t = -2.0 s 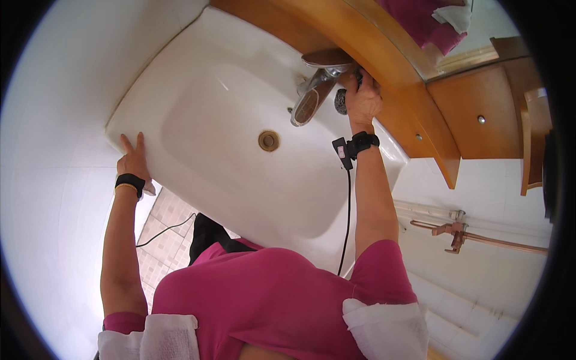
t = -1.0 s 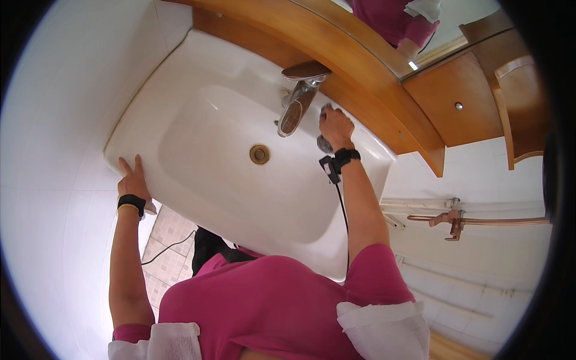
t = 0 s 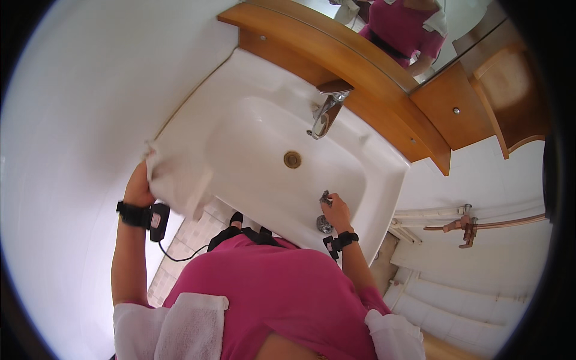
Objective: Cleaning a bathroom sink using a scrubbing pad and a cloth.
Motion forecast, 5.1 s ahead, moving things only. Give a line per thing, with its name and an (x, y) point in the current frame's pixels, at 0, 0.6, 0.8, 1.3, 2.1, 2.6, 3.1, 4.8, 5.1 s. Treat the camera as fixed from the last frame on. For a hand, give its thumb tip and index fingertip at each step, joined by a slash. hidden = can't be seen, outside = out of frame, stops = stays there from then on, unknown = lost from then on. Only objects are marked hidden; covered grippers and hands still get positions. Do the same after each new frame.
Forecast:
steel wool scrubber: (324, 216) (329, 228) (331, 233) (330, 233) (329, 235) (332, 235) (332, 233) hidden (333, 236)
white cleaning cloth: (178, 182) (255, 97) (268, 99) (308, 95) (297, 113) (295, 119) (290, 126) (279, 121) (274, 114)
left hand: (165, 163)/(170, 154) (250, 66)/(258, 72) (269, 63)/(273, 71) (314, 67)/(312, 62) (317, 90)/(326, 82) (305, 98)/(307, 101) (309, 119)/(314, 109) (288, 101)/(284, 98) (284, 94)/(282, 86)
right hand: (324, 203)/(330, 197) (332, 225)/(340, 219) (337, 229)/(345, 226) stops

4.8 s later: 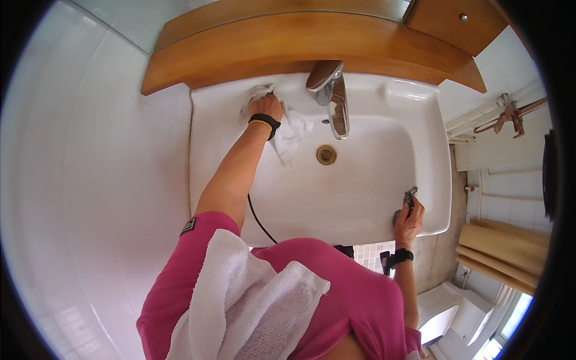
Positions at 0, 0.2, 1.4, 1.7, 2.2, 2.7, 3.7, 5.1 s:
steel wool scrubber: hidden (404, 205) (404, 208) (405, 206) (406, 202) (375, 190) (351, 153) (351, 153)
white cleaning cloth: (284, 126) (275, 124) (229, 116) (228, 97) (300, 165) (301, 170) (390, 118) (360, 99)
left hand: (279, 102)/(273, 101) (270, 98)/(262, 91) (218, 99)/(212, 95) (235, 96)/(228, 93) (293, 148)/(299, 141) (298, 153)/(291, 139) (240, 213)/(232, 203) (256, 236)/(222, 221)

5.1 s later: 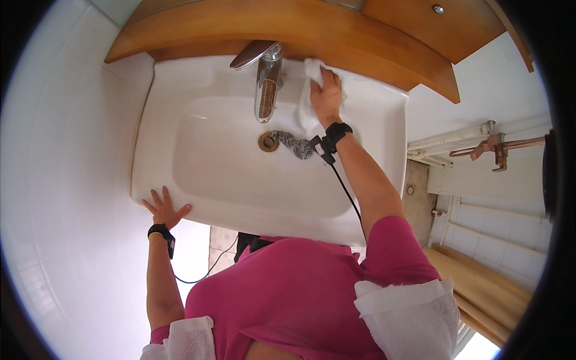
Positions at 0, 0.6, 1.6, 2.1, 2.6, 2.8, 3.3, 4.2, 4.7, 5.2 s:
white cleaning cloth: (312, 90) (298, 90) (312, 75) (304, 59) (310, 75) (328, 60) (319, 91) (280, 40) (376, 66) (380, 74)
right hand: (313, 82)/(319, 67) (302, 74)/(293, 63) (326, 73)/(316, 63) (315, 45)/(311, 33) (323, 65)/(319, 54) (343, 55)/(343, 41) (330, 87)/(331, 71) (286, 44)/(288, 19) (390, 73)/(396, 50) (391, 70)/(402, 51)

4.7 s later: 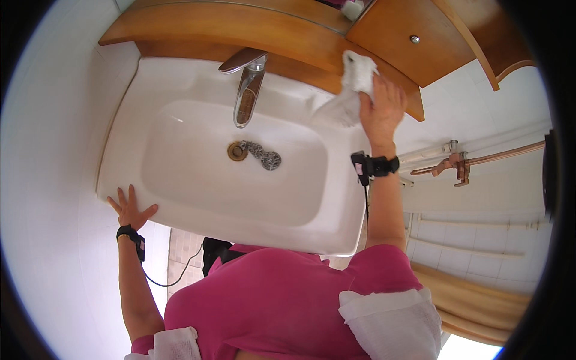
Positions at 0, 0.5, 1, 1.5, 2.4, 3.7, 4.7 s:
white cleaning cloth: (351, 85) (354, 93) (266, 58) (302, 70) (337, 43) (389, 67) (335, 49)
right hand: (363, 92)/(371, 73) (365, 90)/(377, 74) (269, 54)/(278, 29) (316, 59)/(326, 47) (317, 51)/(328, 32) (393, 78)/(396, 70) (331, 58)/(346, 46)

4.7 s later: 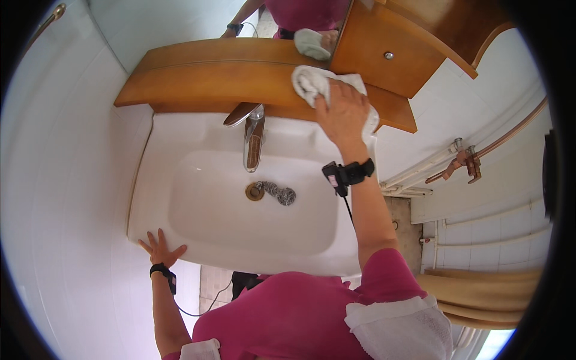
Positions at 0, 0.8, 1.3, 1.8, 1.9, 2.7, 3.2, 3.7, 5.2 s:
white cleaning cloth: (322, 86) (275, 93) (237, 113) (226, 138) (225, 125) (242, 153) (243, 179) (235, 157) (252, 150)
right hand: (320, 96)/(332, 82) (284, 106)/(280, 82) (244, 119)/(247, 97) (242, 143)/(229, 125) (240, 131)/(232, 112) (256, 151)/(251, 130) (258, 187)/(245, 169) (248, 159)/(245, 142) (260, 156)/(261, 132)

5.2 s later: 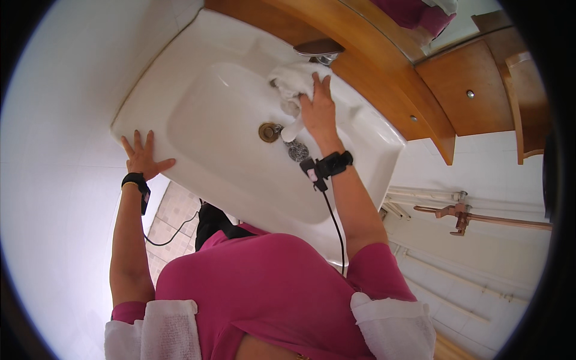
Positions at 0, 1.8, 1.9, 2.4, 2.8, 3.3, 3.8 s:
white cleaning cloth: (294, 90) (265, 160) (264, 158) (250, 153) (235, 88) (258, 63) (262, 56)
right hand: (300, 100)/(313, 77) (273, 155)/(276, 147) (274, 155)/(279, 147) (281, 167)/(270, 153) (324, 210)/(332, 205) (315, 221)/(325, 216) (317, 224)/(325, 219)

